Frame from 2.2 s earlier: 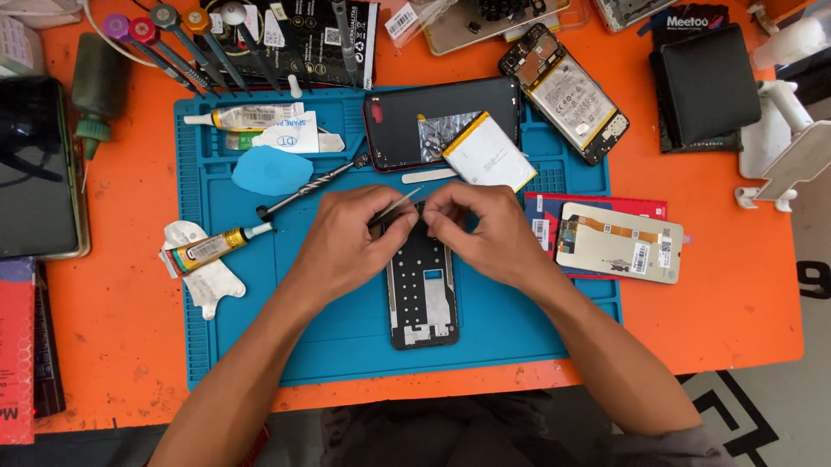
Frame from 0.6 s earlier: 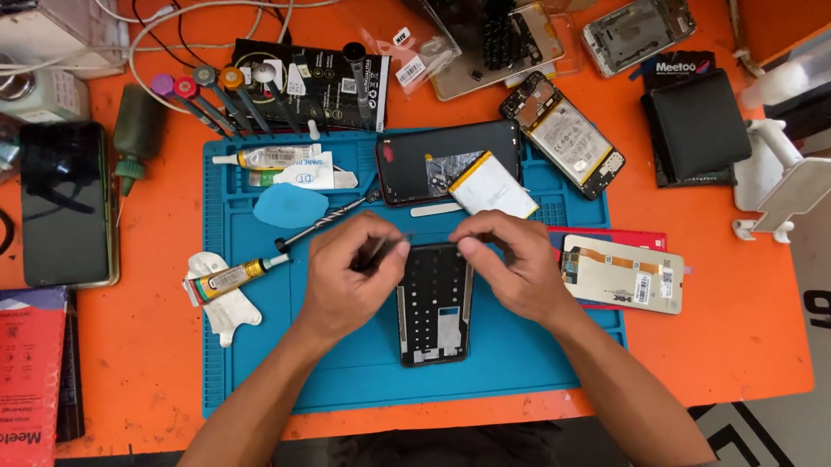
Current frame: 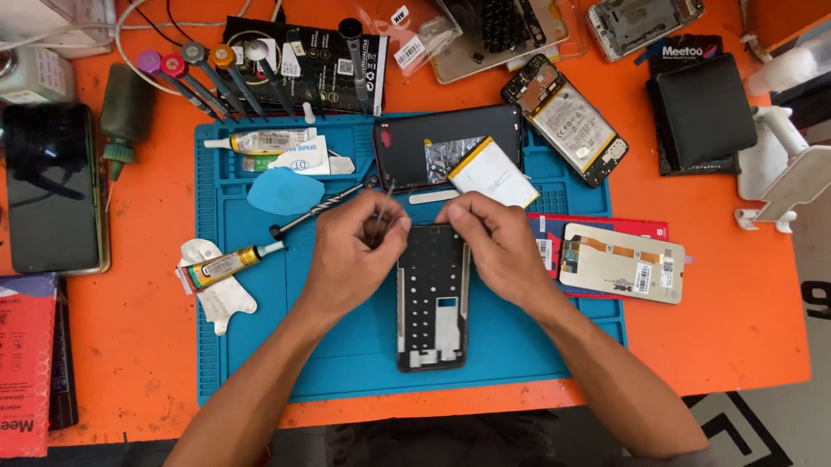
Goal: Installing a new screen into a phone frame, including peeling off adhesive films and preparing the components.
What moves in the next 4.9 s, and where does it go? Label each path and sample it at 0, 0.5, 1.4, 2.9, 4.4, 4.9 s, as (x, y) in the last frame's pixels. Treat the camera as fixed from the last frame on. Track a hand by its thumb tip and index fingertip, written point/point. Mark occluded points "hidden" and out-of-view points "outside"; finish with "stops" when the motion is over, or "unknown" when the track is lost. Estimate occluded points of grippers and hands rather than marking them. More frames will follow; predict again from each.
metal tweezers: (382, 211) (386, 208) (392, 223) (382, 216) (397, 226) (405, 233)
left hand: (401, 219)/(407, 225) (404, 223)/(407, 230) (410, 226)/(408, 240) (405, 236)/(408, 242) (420, 244)/(419, 224) (418, 229)/(432, 222)
right hand: (455, 209)/(438, 223) (446, 214)/(425, 215) (435, 234)/(426, 221) (430, 231)/(419, 217) (431, 230)/(426, 230) (435, 216)/(429, 221)

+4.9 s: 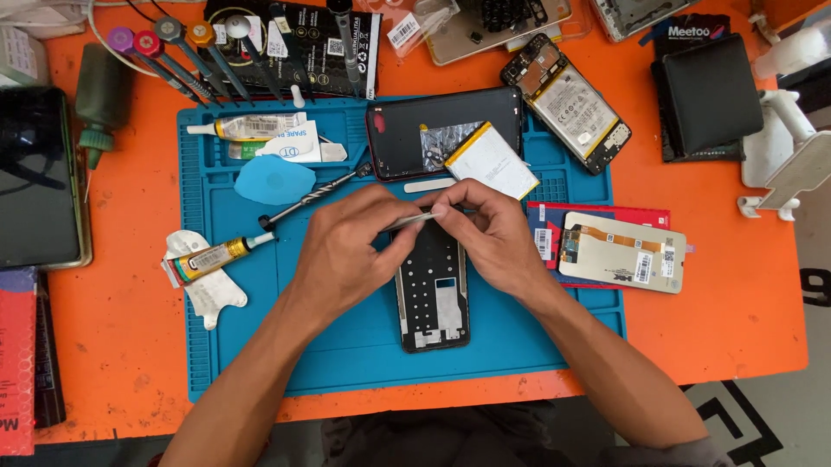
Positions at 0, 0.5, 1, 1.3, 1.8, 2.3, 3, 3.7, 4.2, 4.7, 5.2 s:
left hand: (413, 220)/(428, 212) (401, 213)/(409, 215) (408, 216)/(413, 218) stops
right hand: (431, 205)/(425, 211) (449, 206)/(428, 188) (437, 212)/(426, 191) (436, 213)/(436, 194) (447, 206)/(435, 195) (438, 219)/(445, 205) (438, 219)/(445, 209) (435, 223)/(438, 208) (440, 223)/(437, 207) (439, 218)/(434, 201) (436, 221)/(429, 200)

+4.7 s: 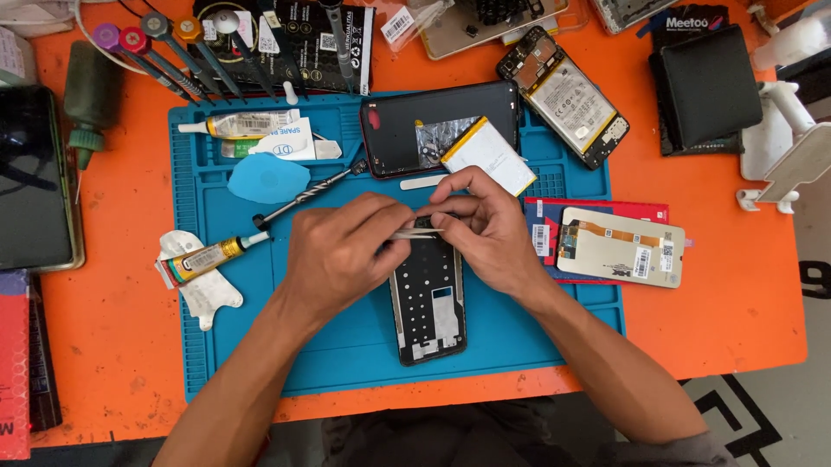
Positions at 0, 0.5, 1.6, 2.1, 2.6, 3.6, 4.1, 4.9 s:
black phone frame: (426, 289) (428, 289) (429, 291) (428, 290) (428, 290) (429, 295) (427, 291) (435, 305)
metal tweezers: (404, 233) (398, 229) (406, 231) (405, 229) (405, 231) (393, 222) stops
right hand: (435, 216)/(429, 197) (432, 219)/(425, 197) (426, 219)/(432, 200) (432, 212)/(427, 199) (429, 222)/(427, 200) (428, 225)/(432, 209) (426, 227)/(427, 204) (429, 223)/(439, 215)

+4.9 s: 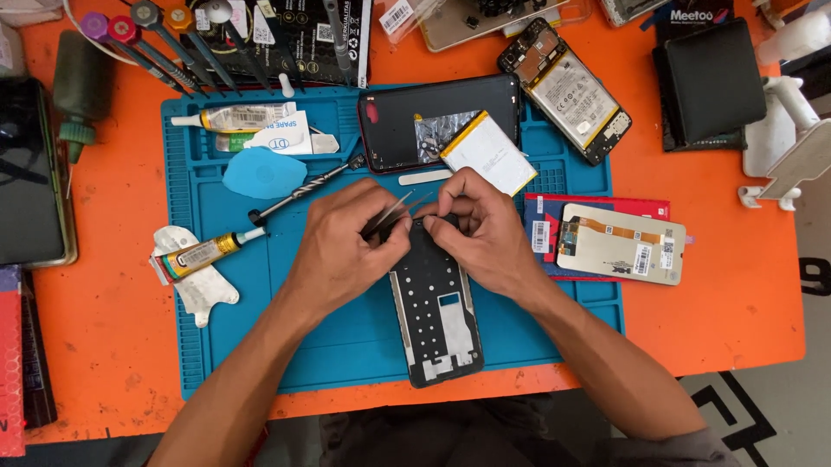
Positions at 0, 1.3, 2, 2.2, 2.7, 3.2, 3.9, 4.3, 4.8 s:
black phone frame: (434, 302) (426, 246) (416, 273) stops
metal tweezers: (388, 214) (369, 180) (347, 240) (359, 260) (367, 277) (365, 276) (378, 268) (384, 260) (367, 279)
left hand: (404, 216)/(405, 226) (365, 197)/(372, 150) (378, 209)/(390, 190) (383, 219)/(399, 211) (399, 238)/(414, 233) (402, 239)/(408, 240) (410, 236)/(419, 231) (418, 227)/(423, 219) (400, 244)/(408, 242)
right hand: (429, 219)/(439, 211) (439, 218)/(442, 154) (439, 241)/(445, 175) (438, 242)/(444, 181) (436, 238)/(446, 199) stops

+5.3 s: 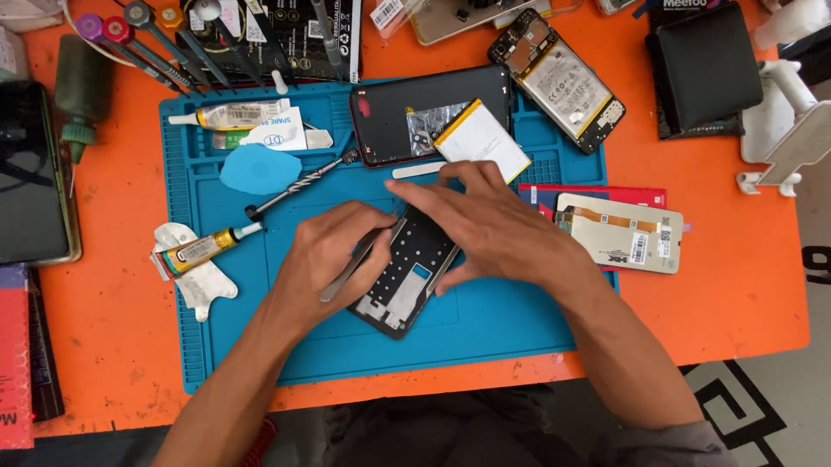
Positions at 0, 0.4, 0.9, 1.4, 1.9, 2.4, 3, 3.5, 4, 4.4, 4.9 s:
black phone frame: (409, 263) (416, 257) (417, 257) (416, 257) (417, 256) (418, 256) (425, 247) (422, 250) stops
metal tweezers: (353, 263) (350, 264) (347, 266) (354, 262) (367, 250) (355, 267) (352, 258) (331, 259) (319, 259) (290, 265) (286, 264)
left hand: (391, 236)/(395, 226) (387, 240)/(390, 232) (387, 239)/(390, 235) (393, 238)/(399, 232) (403, 229)/(408, 222) (392, 240)/(393, 236) (392, 237)/(400, 233) (377, 248)/(386, 234) (371, 249)/(379, 239) (345, 257)/(356, 253) (337, 260)/(351, 252)
right hand: (435, 295)/(394, 186) (447, 285)/(420, 191) (449, 285)/(415, 179) (449, 284)/(416, 182) (450, 283)/(417, 176) (451, 285)/(419, 167) (450, 275)/(425, 194) (443, 281)/(430, 200) stops

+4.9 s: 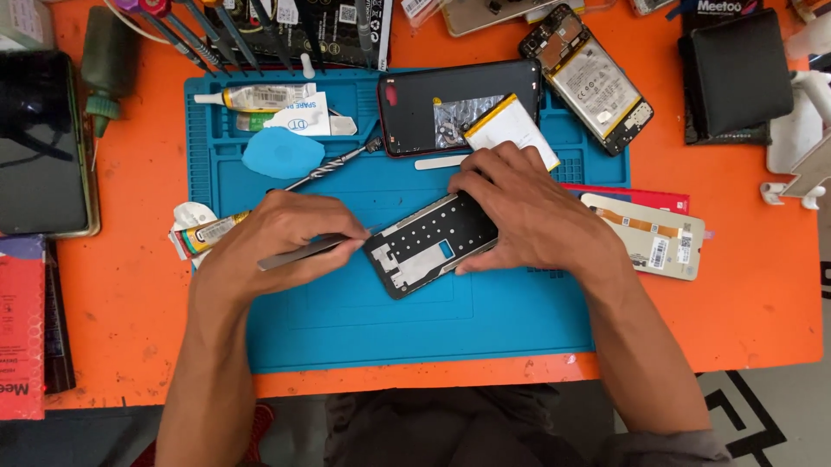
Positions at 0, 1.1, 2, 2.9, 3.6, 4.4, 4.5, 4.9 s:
black phone frame: (435, 243) (454, 229) stops
metal tweezers: (306, 250) (348, 233) (355, 234) (359, 234) (363, 237) (375, 227) stops
left hand: (357, 249)/(371, 242) (389, 204)/(395, 198) (396, 210)/(400, 200) (398, 201)/(404, 204) (397, 203)/(404, 204) (409, 194)/(411, 185) stops
right hand: (456, 275)/(451, 192) (427, 260)/(449, 180) (426, 263)/(447, 177) (431, 263)/(449, 182) stops

